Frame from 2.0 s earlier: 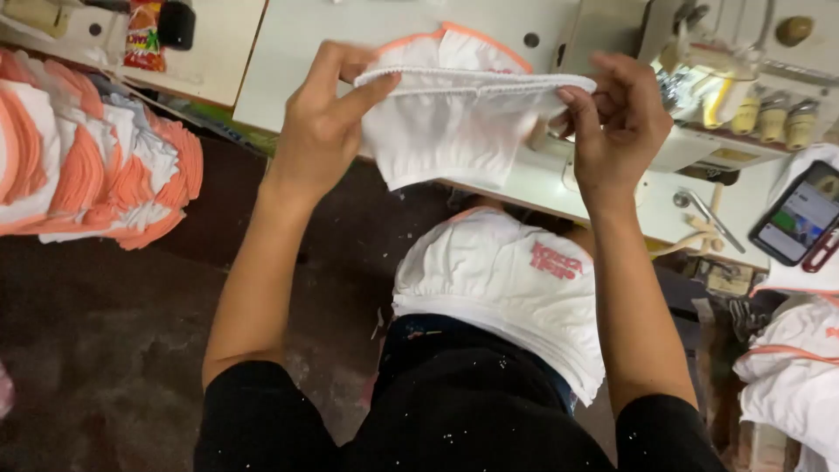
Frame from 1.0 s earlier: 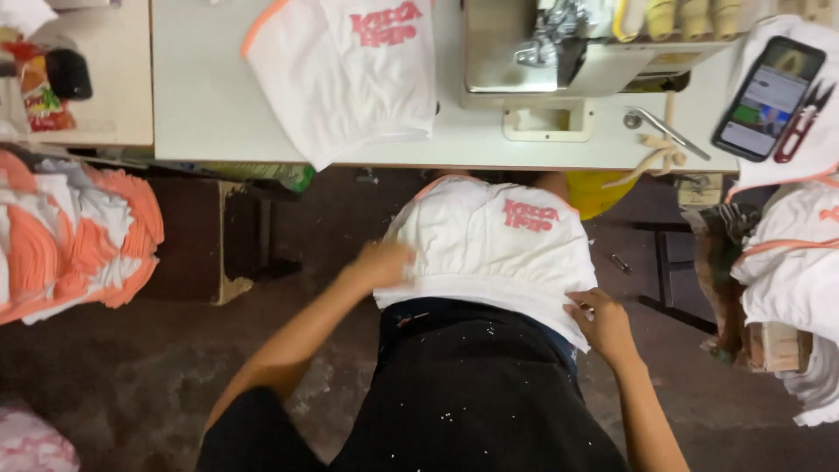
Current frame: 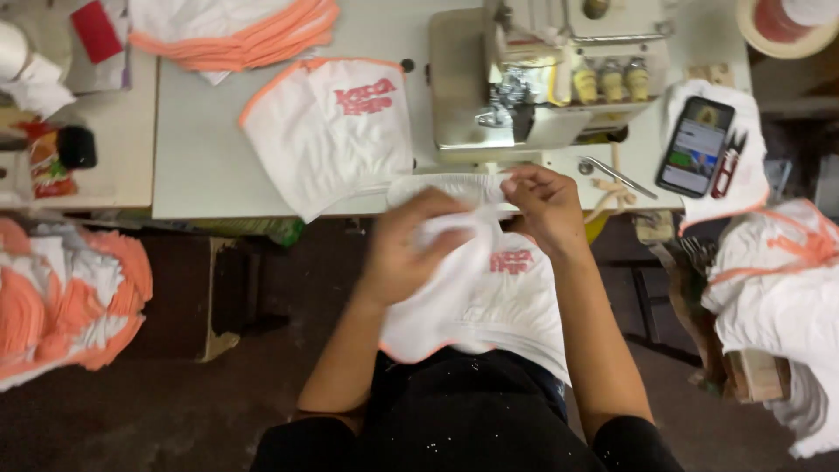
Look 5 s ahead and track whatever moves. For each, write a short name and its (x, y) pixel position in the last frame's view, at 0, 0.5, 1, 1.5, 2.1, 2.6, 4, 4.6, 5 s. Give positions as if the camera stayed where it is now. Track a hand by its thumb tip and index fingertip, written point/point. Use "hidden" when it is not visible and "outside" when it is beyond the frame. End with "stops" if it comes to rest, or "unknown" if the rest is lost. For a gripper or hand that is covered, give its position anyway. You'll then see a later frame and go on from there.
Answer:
white shorts with orange trim and pink print: (443, 269) (461, 230) (458, 192) (402, 162) (405, 159) (406, 161) (440, 152) (423, 150) (423, 129)
left hand: (469, 234)/(465, 211) (478, 206)/(468, 197) (403, 145)/(394, 127) (502, 121)/(489, 132) (483, 135)/(466, 133) (454, 126)/(446, 137) (485, 84)/(483, 81) (517, 140)/(516, 141) (487, 126)/(476, 85)
right hand: (504, 184)/(505, 177) (494, 204)/(491, 197) (575, 169)/(575, 170) (511, 131)/(509, 141) (498, 159)/(508, 162) (502, 185)/(494, 192) (495, 195)/(490, 201) (485, 205)/(480, 209) (495, 194)/(490, 199)

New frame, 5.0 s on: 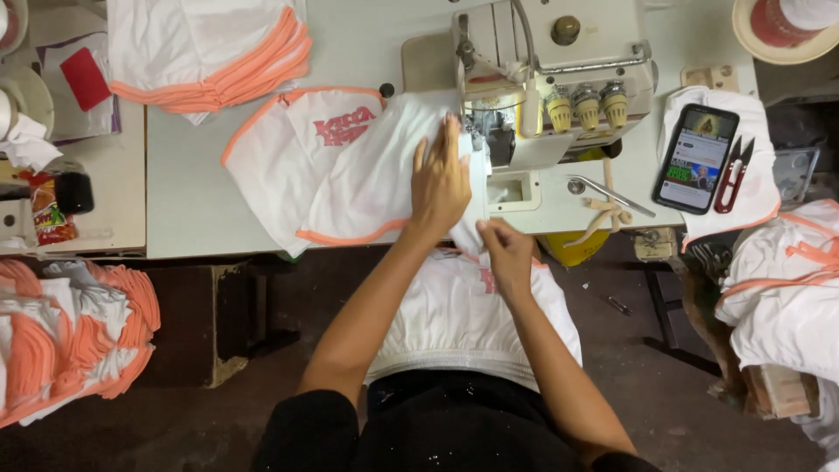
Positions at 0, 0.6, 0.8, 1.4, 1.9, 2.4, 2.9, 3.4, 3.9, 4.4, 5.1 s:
white shorts with orange trim and pink print: (391, 173) (410, 168) (410, 159) (392, 125) (393, 203) (422, 214) (355, 315) (367, 328) (292, 343) (230, 205) (277, 190)
left hand: (465, 157)/(450, 117) (454, 227)/(480, 203) (449, 218)/(476, 197) (446, 141)/(456, 111) (454, 235)/(429, 197) (487, 235)/(486, 202) (396, 188)/(402, 172) (396, 283)/(332, 261) (255, 261)/(250, 261) (259, 245)/(256, 250) (378, 357)/(376, 359)
right hand: (480, 222)/(476, 227) (479, 227)/(480, 232) (481, 215)/(479, 222) (482, 168)/(486, 204) (454, 187)/(449, 203) (512, 167)/(506, 187) (424, 228)/(427, 203) (487, 259)/(495, 233) (395, 194)/(400, 184) (361, 208)/(350, 206) (560, 379)/(555, 368)

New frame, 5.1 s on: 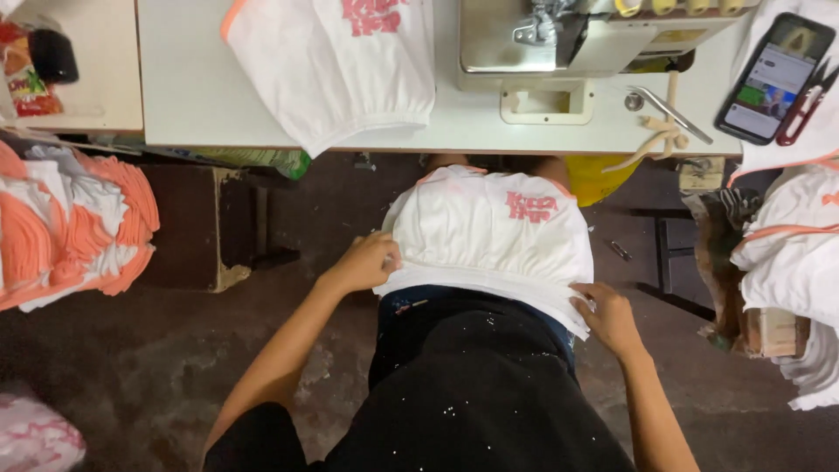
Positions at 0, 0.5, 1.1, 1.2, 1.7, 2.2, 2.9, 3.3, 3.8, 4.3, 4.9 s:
white shorts with orange trim and pink print: (488, 239) (496, 221) (411, 244) (411, 231) (475, 169) (496, 133) (420, 87) (422, 76) (429, 78) (467, 81) (432, 72)
left hand: (397, 265)/(395, 267) (398, 266)/(397, 269) (234, 159)/(261, 180) (235, 216)/(323, 214) (492, 145)/(483, 135) (416, 96)/(412, 63) (528, 26)/(523, 10) (524, 26)/(529, 14) (527, 51)/(546, 53) outside (499, 35)/(497, 38)
right hand: (576, 300)/(572, 290) (619, 274)/(616, 270) (583, 129)/(584, 121) (545, 126)/(548, 116) (506, 143)/(505, 131) (642, 110)/(643, 106) (558, 39)/(556, 42) (540, 70)/(550, 77) (532, 125)/(524, 130) (529, 126)/(521, 144) (515, 135)/(509, 141)

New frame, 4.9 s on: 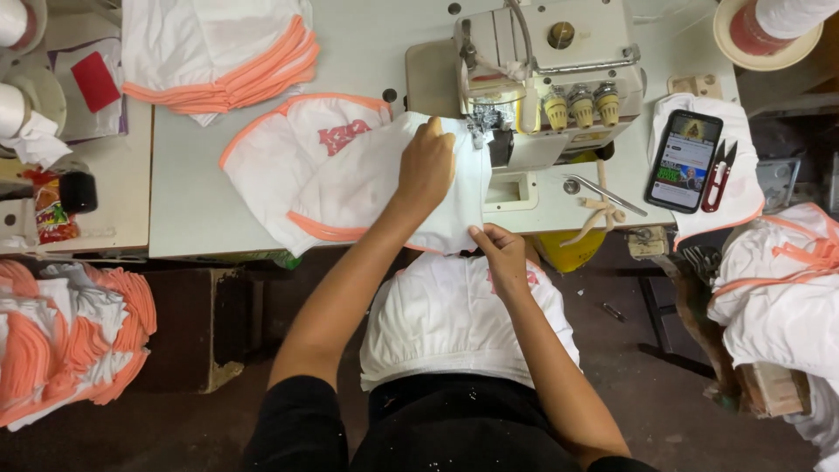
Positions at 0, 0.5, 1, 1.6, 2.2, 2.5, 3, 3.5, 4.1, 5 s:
white shorts with orange trim and pink print: (391, 186) (397, 181) (407, 164) (421, 173) (411, 131) (406, 116) (398, 177) (428, 207) (351, 280) (272, 347)
left hand: (446, 151)/(444, 153) (467, 164)/(465, 169) (469, 170)/(455, 131) (455, 237)/(475, 209) (431, 185)/(464, 157) (426, 144)/(454, 109) (447, 212)/(418, 178) (496, 239)/(480, 205) (399, 203)/(388, 187) (292, 300)/(265, 308)
right hand: (470, 228)/(466, 233) (471, 231)/(470, 235) (482, 221)/(478, 224) (483, 234)/(480, 238) (485, 176)/(487, 189) (484, 162)/(500, 194) (445, 179)/(445, 203) (505, 171)/(500, 190) (403, 275)/(410, 270) (493, 228)/(511, 224)

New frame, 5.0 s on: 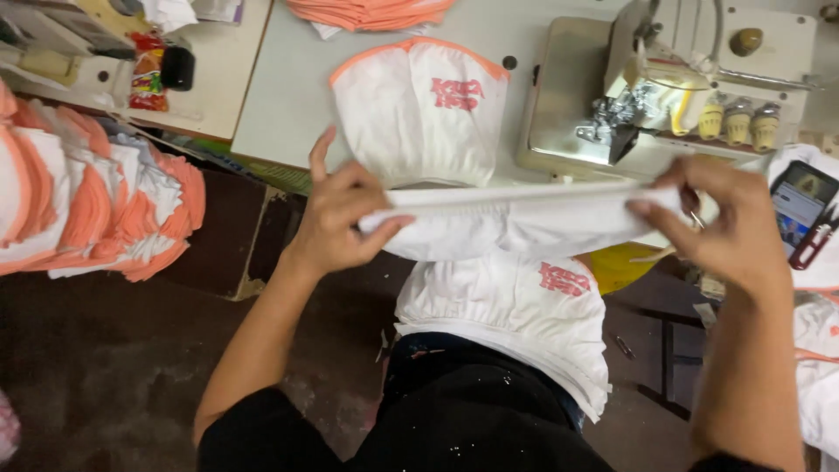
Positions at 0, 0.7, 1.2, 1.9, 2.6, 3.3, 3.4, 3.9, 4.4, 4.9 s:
white shorts with orange trim and pink print: (511, 223) (415, 116) (409, 92) stops
white shorts with orange trim and pink print: (505, 308) (505, 308) (509, 303) (530, 303) (515, 223) (508, 165) (482, 154) (474, 161) (479, 152) (511, 163)
left hand: (415, 217)/(386, 216) (372, 189)/(373, 191) (430, 329)/(428, 320) (400, 284)/(395, 294) (553, 211)/(542, 202) (552, 67)/(532, 75) (563, 105)/(563, 97) (585, 130)/(585, 115) (575, 155)/(597, 156) (577, 91)/(584, 78)
right hand: (638, 204)/(657, 206) (483, 179)/(475, 170) (581, 377)/(584, 370) (703, 289)/(701, 278) (563, 211)/(563, 199) (609, 160)/(605, 156) (604, 142)/(598, 147) (608, 142)/(608, 145) (564, 196)/(565, 194) (575, 204)/(568, 212)

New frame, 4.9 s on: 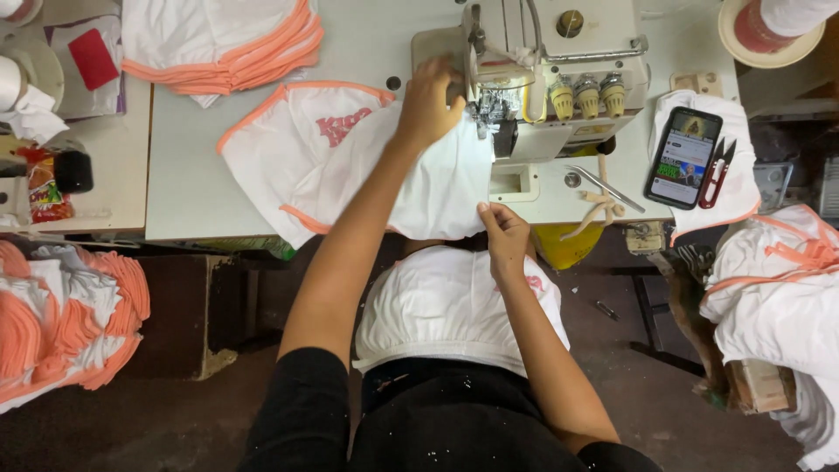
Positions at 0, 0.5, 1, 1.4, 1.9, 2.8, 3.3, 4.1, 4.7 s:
white shorts with orange trim and pink print: (422, 177) (413, 176) (402, 164) (402, 152) (413, 155) (400, 118) (400, 172) (405, 250) (406, 259)
left hand: (456, 97)/(459, 84) (434, 117)/(439, 125) (506, 169)/(485, 133) (465, 164)/(477, 151) (458, 222)/(482, 207) (436, 127)/(446, 99) (456, 220)/(434, 185) (429, 171)/(435, 161) (423, 208)/(392, 205)
right hand: (482, 205)/(478, 214) (472, 208)/(469, 210) (484, 215)/(479, 215) (487, 183)/(478, 184) (490, 223)/(486, 226) (489, 156)/(479, 173) (456, 176)/(451, 192) (380, 340)/(373, 339) (471, 221)/(474, 206)

